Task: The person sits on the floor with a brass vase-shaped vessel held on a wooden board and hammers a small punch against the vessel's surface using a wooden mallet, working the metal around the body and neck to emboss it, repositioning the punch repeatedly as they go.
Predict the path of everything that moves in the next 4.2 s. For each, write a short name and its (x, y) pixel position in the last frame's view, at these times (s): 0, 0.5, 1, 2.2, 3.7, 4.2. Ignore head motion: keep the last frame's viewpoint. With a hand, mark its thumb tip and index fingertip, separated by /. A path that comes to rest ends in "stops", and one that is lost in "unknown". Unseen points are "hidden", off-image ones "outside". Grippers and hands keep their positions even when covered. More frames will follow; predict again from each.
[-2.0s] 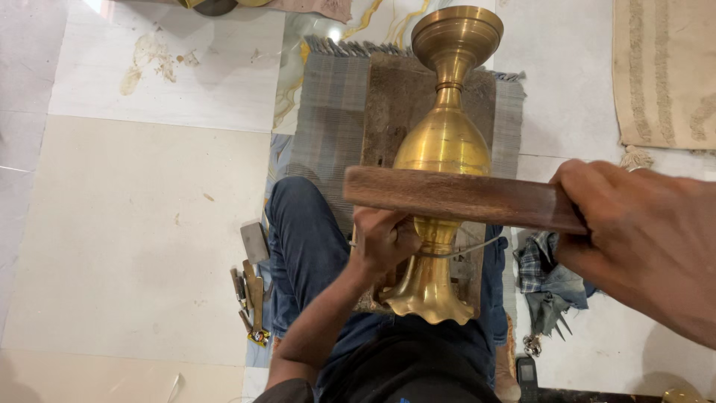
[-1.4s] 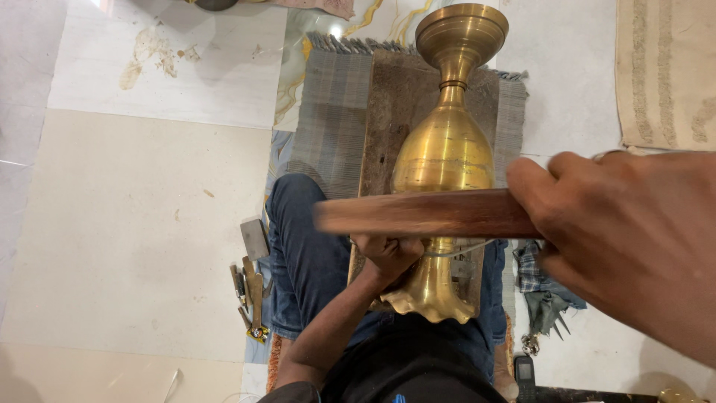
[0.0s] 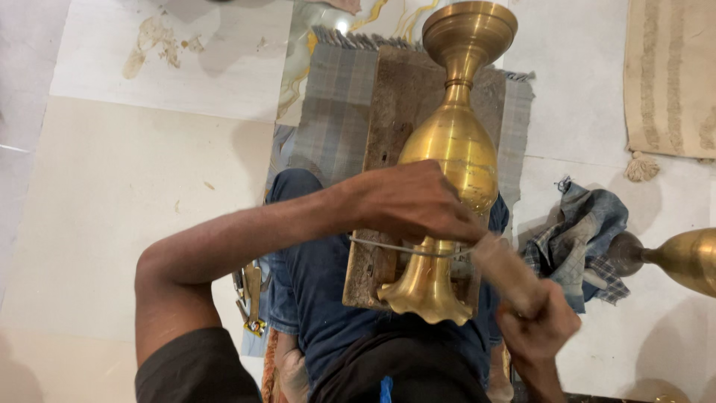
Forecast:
wooden mallet stick: (512, 278) (523, 302) (515, 259) (463, 186) (560, 243) (493, 197)
small metal punch: (461, 249) (368, 243) (392, 224) hidden (474, 218) hidden
brass vase with fluted rim: (450, 159) (440, 166) (429, 165) (450, 150) stops
left hand: (450, 224)/(479, 232) (383, 252)/(374, 235) (396, 240)/(397, 217) (407, 210)/(420, 195) (428, 205)/(476, 213) (411, 207)/(443, 188)
right hand: (513, 294)/(527, 290) (458, 311)/(470, 301) (450, 303)/(461, 290) (520, 204)/(531, 187) (509, 261)/(518, 257) (563, 256)/(575, 230)

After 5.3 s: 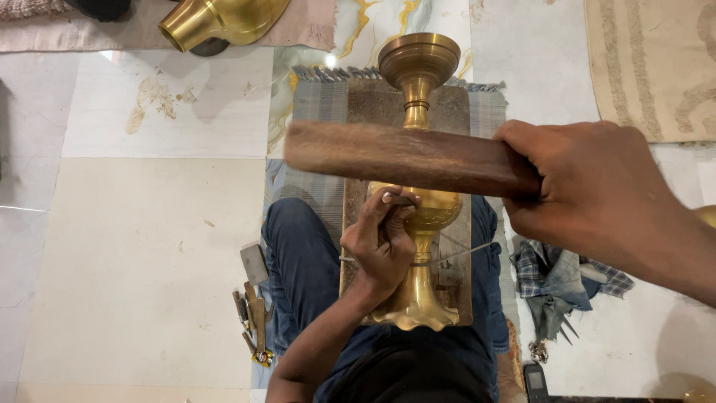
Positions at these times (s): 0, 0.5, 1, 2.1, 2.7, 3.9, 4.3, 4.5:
wooden mallet stick: (436, 159) (460, 174) (499, 196) (522, 179) (444, 192) (491, 147) (528, 204) (513, 196)
small metal punch: (401, 198) (425, 198) (447, 198) (438, 197) hidden (436, 179) (436, 200) (434, 200)
left hand: (396, 203)/(395, 186) (403, 205)/(420, 192) (430, 222)/(451, 186) (423, 215)/(445, 180) (401, 225)/(412, 199) (413, 201)/(441, 173) (419, 210)/(445, 192) (420, 206)/(443, 188)
right hand: (511, 202)/(514, 174) (522, 204)/(517, 183) (494, 252)/(502, 242) (553, 236)/(563, 208) (539, 231)/(541, 209) (527, 212)/(537, 191) (548, 237)/(561, 213) (559, 238)/(568, 212)

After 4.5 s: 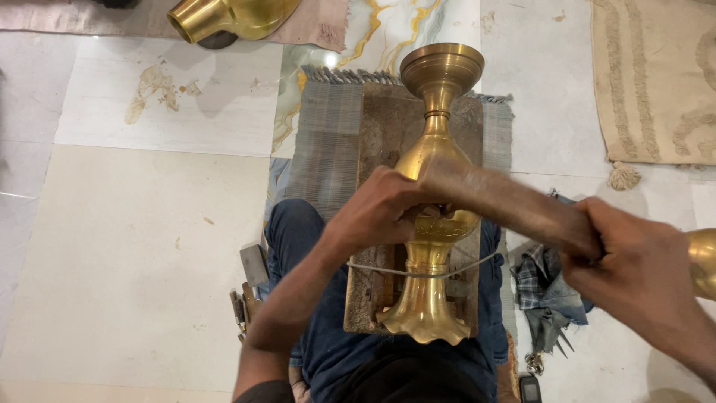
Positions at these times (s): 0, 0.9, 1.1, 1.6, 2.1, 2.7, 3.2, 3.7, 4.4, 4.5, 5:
wooden mallet stick: (520, 209) (464, 156) (431, 137) (457, 152) (469, 159) (432, 165) (430, 159) (472, 181) (435, 156) (430, 150) (555, 235)
small metal punch: (443, 209) (408, 198) (408, 197) (427, 189) (425, 194) (409, 205) (408, 201) (406, 201) (402, 200) (408, 190) (454, 226)
left hand: (429, 214)/(453, 199) (400, 201)/(404, 179) (405, 199)/(402, 181) (416, 189)/(433, 177) (411, 194)/(429, 181) (406, 205)/(407, 193) (408, 201)/(403, 190) (408, 206)/(424, 197) (402, 201)/(393, 183) (404, 199)/(402, 178) (411, 225)/(457, 215)
right hand: (564, 253)/(574, 228) (523, 189)/(524, 159) (522, 184)/(501, 146) (544, 198)/(537, 176) (556, 206)/(552, 184) (488, 184)/(487, 156) (487, 174)/(488, 152) (548, 211)/(546, 188) (503, 173)/(496, 155) (500, 201)/(483, 169) (515, 281)/(528, 268)

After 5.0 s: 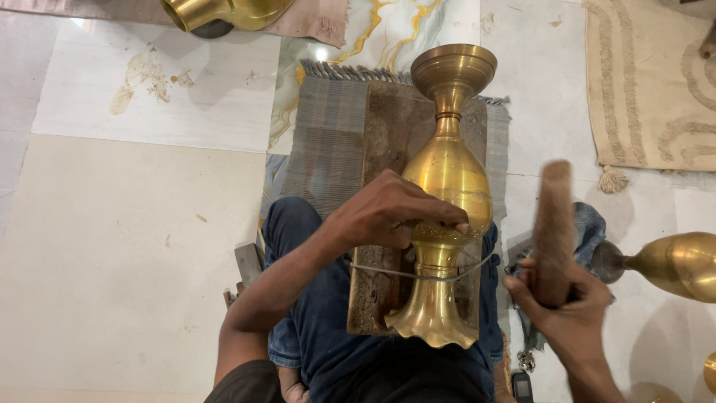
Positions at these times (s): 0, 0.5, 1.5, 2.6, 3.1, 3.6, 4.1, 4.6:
wooden mallet stick: (553, 237) (604, 316) (491, 259) (548, 206) (511, 257) (482, 264) (516, 205) (493, 212)
small metal punch: (456, 227) (466, 247) (457, 196) (464, 203) (461, 225) (425, 197) (430, 202) hidden
left hand: (413, 225)/(461, 217) (428, 237)/(477, 235) (443, 215)/(460, 183) (427, 230)/(465, 200) (420, 229)/(468, 217) (424, 207)/(430, 181) (406, 227)/(431, 188) (409, 228)/(423, 202)
right hand: (512, 282)/(525, 269) (579, 316)/(594, 304) (469, 296)/(484, 274) (564, 252)/(592, 193) (519, 309)/(541, 264) (472, 307)/(498, 265) (555, 253)/(560, 198) (541, 248)/(518, 200)

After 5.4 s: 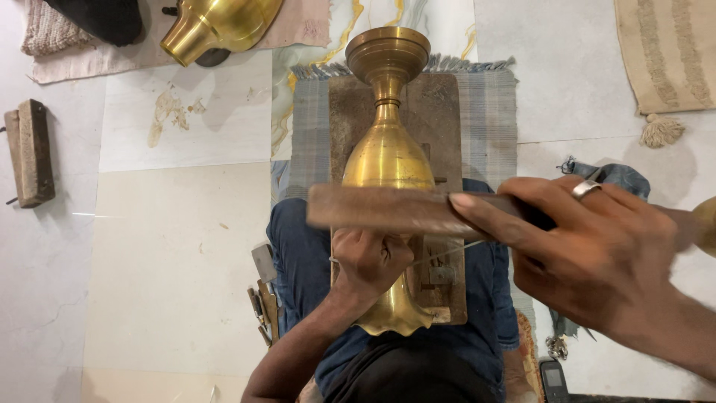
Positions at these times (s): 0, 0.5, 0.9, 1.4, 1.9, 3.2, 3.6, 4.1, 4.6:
wooden mallet stick: (447, 213) (486, 212) (530, 210) (470, 175) (454, 192) (526, 233) (583, 260) (488, 285) (536, 238)
small metal punch: hidden (405, 183) (424, 190) (393, 196) hidden (433, 192) (435, 211) (441, 230) (427, 202)
left hand: (390, 230)/(395, 229) (387, 217)/(409, 167) (384, 215)/(426, 177) (380, 205)/(390, 177) (378, 208)/(380, 191) (413, 222)/(438, 178) (382, 220)/(435, 199) (397, 212)/(449, 221) (385, 222)/(428, 191)
right hand: (513, 230)/(470, 207) (491, 264)/(502, 212) (532, 251)/(556, 203) (541, 213)/(500, 154) (544, 232)/(480, 174) (520, 285)/(538, 232) (519, 295)/(541, 273) (473, 312)/(508, 286) (509, 287)/(538, 242)

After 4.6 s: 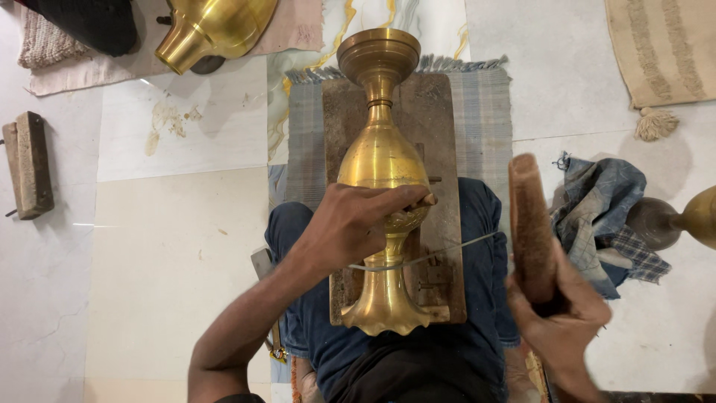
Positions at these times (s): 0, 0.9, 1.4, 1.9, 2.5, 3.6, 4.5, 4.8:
wooden mallet stick: (534, 235) (475, 204) (479, 214) (531, 240) (539, 295) (492, 216) (477, 212) (504, 202)
small metal punch: (423, 201) (382, 203) (407, 205) (435, 207) (443, 231) hidden hidden (371, 184)
left hand: (382, 223)/(423, 190) (377, 217)/(375, 198) (386, 225)/(393, 193) (398, 227)/(433, 199) (395, 219)/(450, 222) (389, 229)/(403, 188) (392, 229)/(401, 189) (374, 191)/(379, 183)
right hand: (508, 285)/(535, 239) (544, 265)/(514, 198) (534, 252)/(522, 196) (512, 281)/(528, 245) (487, 312)/(518, 285) (555, 254)/(541, 215) (538, 248)/(510, 203) (529, 248)/(540, 193)

